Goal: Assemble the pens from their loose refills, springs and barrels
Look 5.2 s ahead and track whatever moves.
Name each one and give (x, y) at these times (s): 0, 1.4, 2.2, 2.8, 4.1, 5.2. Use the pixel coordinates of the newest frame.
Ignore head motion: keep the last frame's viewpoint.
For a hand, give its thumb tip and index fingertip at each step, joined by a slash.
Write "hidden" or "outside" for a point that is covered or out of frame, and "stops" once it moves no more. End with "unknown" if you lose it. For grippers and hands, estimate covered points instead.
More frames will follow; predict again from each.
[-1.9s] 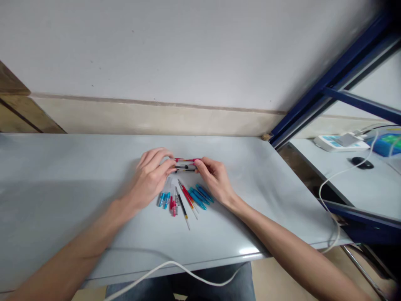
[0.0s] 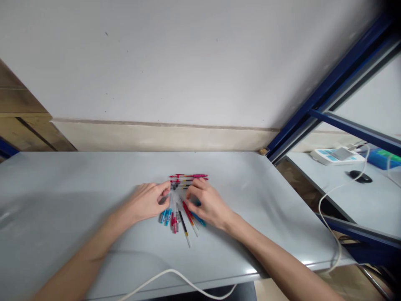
clear pen barrel with blue clip: (162, 217) (168, 193) (165, 187) (170, 188) hidden hidden
red ink refill: (189, 215) (194, 179) (176, 179) (179, 188) hidden (179, 188)
blue pen grip section: (205, 210) (205, 210) (205, 210) (205, 210) (202, 209) (189, 186)
small metal spring: hidden hidden (180, 204) (185, 189) hidden hidden
left hand: (164, 197)/(162, 198) (177, 191)/(180, 188) (171, 182)/(171, 190) (174, 187)/(177, 190) (178, 191)/(177, 197) (176, 190)/(178, 195)
right hand: (188, 199)/(189, 200) (204, 169)/(203, 175) (178, 204)/(181, 199) (187, 191)/(186, 191) (201, 205)/(205, 210) (193, 182)/(190, 181)

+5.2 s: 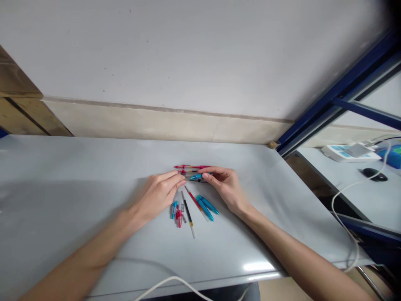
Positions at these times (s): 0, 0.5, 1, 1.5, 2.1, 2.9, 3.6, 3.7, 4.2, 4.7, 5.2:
clear pen barrel with blue clip: hidden (183, 187) (187, 174) (187, 179) (181, 181) (185, 183) stops
clear pen barrel with blue clip: (174, 209) (174, 209) (174, 209) (174, 209) (174, 209) (174, 209) (173, 183) (174, 185) (178, 193) stops
red ink refill: (195, 201) (195, 201) (195, 201) (195, 201) (195, 201) (192, 201) (194, 178) (203, 174) (201, 180) (205, 175) (206, 173)
blue pen grip section: (198, 177) (197, 185) (205, 173) (202, 179) (202, 181) (205, 183) stops
left hand: (182, 181)/(184, 186) (187, 192)/(203, 170) (180, 177)/(186, 174) (183, 181)/(185, 181) (181, 182)/(184, 180) (176, 189)/(167, 199) (179, 177)/(180, 175) (180, 179)/(182, 176) (184, 189)/(187, 187) stops
right hand: (202, 173)/(198, 172) (196, 183)/(191, 185) (210, 167)/(206, 172) (202, 176)/(202, 178) (202, 180)/(202, 182) (193, 191)/(195, 194) (198, 181)/(199, 187) (203, 172)/(204, 181) (212, 166)/(211, 176) (214, 166)/(215, 171) (220, 164)/(219, 169)

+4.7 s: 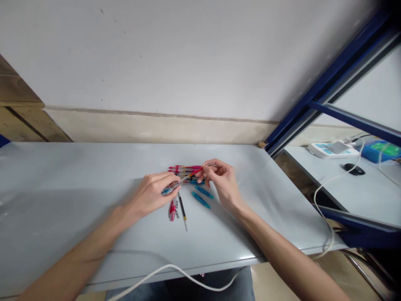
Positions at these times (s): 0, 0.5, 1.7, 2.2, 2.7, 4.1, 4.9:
clear pen barrel with blue clip: (169, 189) (169, 187) (168, 178) (171, 179) (175, 181) (172, 174) (174, 179)
red ink refill: (195, 173) (195, 172) (175, 169) (176, 172) (184, 178) (180, 172) (179, 179)
blue pen grip section: (204, 192) (204, 192) (204, 192) (204, 192) (204, 192) (195, 165) (189, 177)
small metal spring: hidden hidden (180, 213) (179, 209) (190, 178) hidden hidden
left hand: (178, 185)/(180, 185) (178, 185)/(180, 183) (171, 174)/(169, 183) (172, 177)/(171, 185) (176, 181)/(176, 188) (174, 179)/(174, 186) (176, 181)/(178, 183)
right hand: (202, 165)/(204, 169) (207, 163)/(207, 168) (175, 223)/(175, 215) (179, 209)/(179, 214) (195, 177)/(191, 178) (198, 161)/(194, 164) (193, 174)/(191, 175)

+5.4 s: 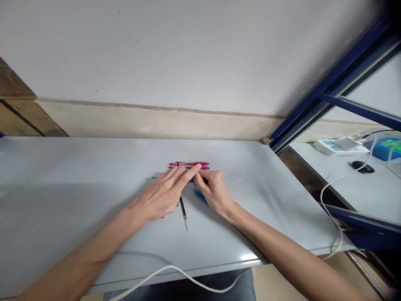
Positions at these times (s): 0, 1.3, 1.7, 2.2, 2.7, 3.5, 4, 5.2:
clear pen barrel with blue clip: (160, 178) (178, 179) (179, 181) (176, 184) stops
clear pen barrel with pink clip: (167, 207) (167, 207) (167, 207) (167, 207) (167, 207) (169, 192) (171, 188) (168, 176)
black ink refill: (183, 209) (183, 209) (183, 209) (183, 209) (183, 209) (193, 171) (192, 171) (177, 169)
blue pen grip section: hidden (197, 177) (199, 180) (199, 184) stops
left hand: (176, 185)/(199, 167) (180, 178)/(179, 180) (177, 182)/(187, 179) (169, 181)/(177, 183) (169, 190)/(165, 196) (173, 190)/(174, 191) (176, 187)/(179, 183) (172, 173)/(171, 181)
right hand: (193, 171)/(197, 189) (196, 169)/(202, 181) (198, 177)/(203, 184) (198, 183)/(201, 182) (182, 198)/(185, 200) (193, 169)/(196, 172) (196, 166)/(198, 167) (176, 191)/(184, 194)

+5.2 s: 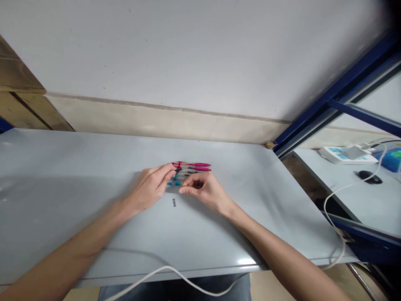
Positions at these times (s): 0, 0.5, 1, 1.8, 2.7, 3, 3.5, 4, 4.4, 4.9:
blue pen grip section: (204, 199) (204, 199) (204, 199) (206, 196) (203, 169) (202, 169) (201, 169) (198, 182) (197, 181) (195, 179)
small metal spring: (174, 202) (188, 176) (191, 171) hidden hidden hidden hidden hidden hidden hidden
left hand: (175, 172)/(173, 181) (170, 172)/(177, 176) (171, 173)/(179, 175) (176, 174)/(180, 178) (175, 174)/(174, 178) (175, 173)/(173, 179) (176, 174)/(174, 180) (184, 186)/(191, 166) (173, 184)/(204, 170) (185, 181)/(188, 177)
right hand: (177, 190)/(185, 194) (190, 176)/(188, 179) (195, 167)/(193, 171) (204, 199)/(204, 197) (207, 166)/(202, 168) (206, 167)/(201, 168) (205, 166)/(200, 167) (196, 179)/(189, 180) (198, 170)/(197, 184) (200, 169)/(196, 175)

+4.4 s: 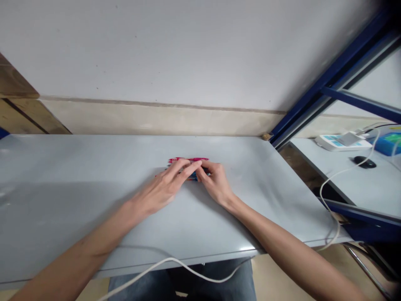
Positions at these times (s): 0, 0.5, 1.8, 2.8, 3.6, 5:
left hand: (171, 179)/(200, 163) (183, 175)/(186, 171) (182, 176)/(182, 174) (179, 173)/(184, 170) (184, 181)/(191, 178) (183, 177)/(183, 178)
right hand: (194, 163)/(194, 178) (196, 163)/(193, 169) (189, 174)/(189, 174) (193, 167)/(197, 177) (194, 168)/(203, 192) (196, 166)/(210, 181)

